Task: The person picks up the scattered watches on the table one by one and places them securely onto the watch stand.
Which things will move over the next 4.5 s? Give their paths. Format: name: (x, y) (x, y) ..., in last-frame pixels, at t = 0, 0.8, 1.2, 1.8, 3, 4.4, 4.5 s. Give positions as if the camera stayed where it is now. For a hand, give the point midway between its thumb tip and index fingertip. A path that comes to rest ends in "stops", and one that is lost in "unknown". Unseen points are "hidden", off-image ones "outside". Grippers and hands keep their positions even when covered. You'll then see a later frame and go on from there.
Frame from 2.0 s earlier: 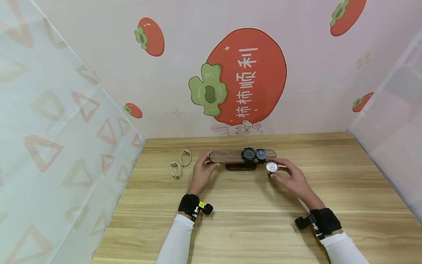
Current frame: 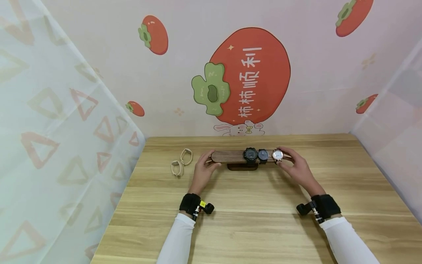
left hand: (215, 157) (215, 157) (215, 156) (215, 157) (216, 157) (204, 160) (202, 161)

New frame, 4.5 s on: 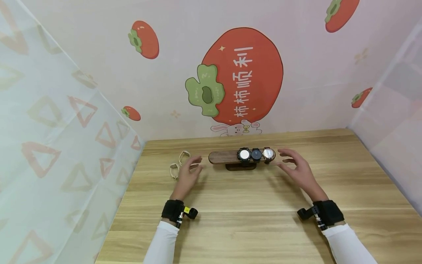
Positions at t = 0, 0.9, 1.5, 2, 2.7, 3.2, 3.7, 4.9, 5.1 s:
cream watch: (184, 157) (184, 157) (186, 158) (188, 160) (191, 164) (195, 165) (204, 167) (231, 179) (237, 181)
left hand: (199, 162) (185, 156) (182, 156) (181, 157) (184, 159) (188, 159) (196, 163) (223, 178) (229, 179)
right hand: (276, 157) (276, 161) (273, 165) (272, 170) (271, 170) (269, 171) (263, 174) (245, 178) (242, 177)

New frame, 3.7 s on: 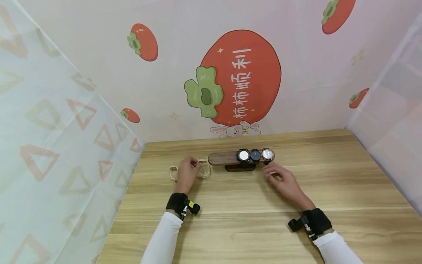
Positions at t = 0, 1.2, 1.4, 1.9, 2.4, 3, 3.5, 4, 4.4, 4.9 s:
cream watch: (204, 169) (230, 180) (236, 182) (242, 180) (243, 176) (243, 173) (243, 173) (243, 173) (242, 173) (238, 173)
left hand: (196, 164) (223, 179) (228, 180) (235, 175) (236, 173) (237, 171) (242, 173) (242, 173) (242, 173) (237, 173)
right hand: (263, 175) (245, 179) (241, 178) (242, 174) (244, 171) (244, 171) (244, 172) (244, 172) (245, 171) (268, 157)

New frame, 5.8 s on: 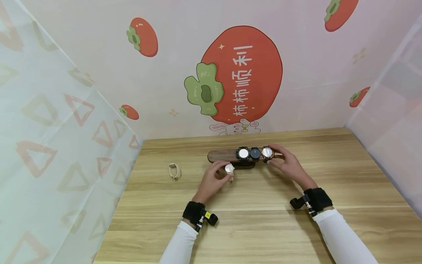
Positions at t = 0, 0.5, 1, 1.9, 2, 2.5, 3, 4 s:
cream watch: (229, 169) (223, 170) (215, 169) (206, 161) (206, 160) (208, 158) (209, 157) (213, 156)
left hand: (229, 170) (221, 170) (213, 169) (204, 162) (204, 161) (207, 158) (208, 157) (211, 156)

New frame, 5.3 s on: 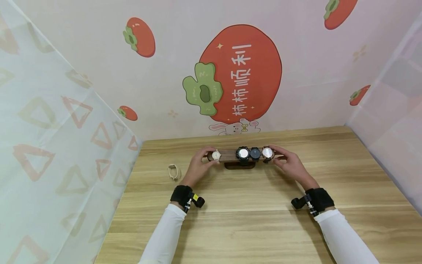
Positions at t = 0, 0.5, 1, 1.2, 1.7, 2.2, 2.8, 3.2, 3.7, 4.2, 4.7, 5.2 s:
cream watch: (216, 155) (220, 155) (224, 155) (224, 155) (226, 155) (227, 155) stops
left hand: (215, 157) (220, 157) (223, 157) (224, 157) (225, 157) (226, 157) (228, 157) (229, 156) (226, 156) (202, 154) (175, 162) (166, 167)
right hand: (269, 153) (268, 153) (269, 153) (268, 153) (268, 153) (268, 153) (268, 153) (268, 153) (269, 153) (273, 156) (275, 165) (271, 169)

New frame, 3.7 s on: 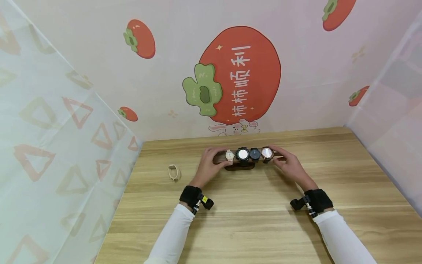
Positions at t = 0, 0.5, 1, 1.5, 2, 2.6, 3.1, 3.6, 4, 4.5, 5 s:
cream watch: (173, 172) (173, 172) (173, 172) (174, 172) (178, 175) (190, 177) (204, 178) (217, 181) (228, 185) (238, 184) (241, 179)
left hand: (226, 156) (202, 155) (175, 162) (166, 167) (171, 170) (182, 172) (197, 174) (210, 177) (221, 180) (231, 180) (234, 178)
right hand: (268, 153) (272, 156) (275, 166) (270, 170) (269, 171) (267, 173) (264, 175) (258, 177) (248, 179) (240, 177) (242, 178)

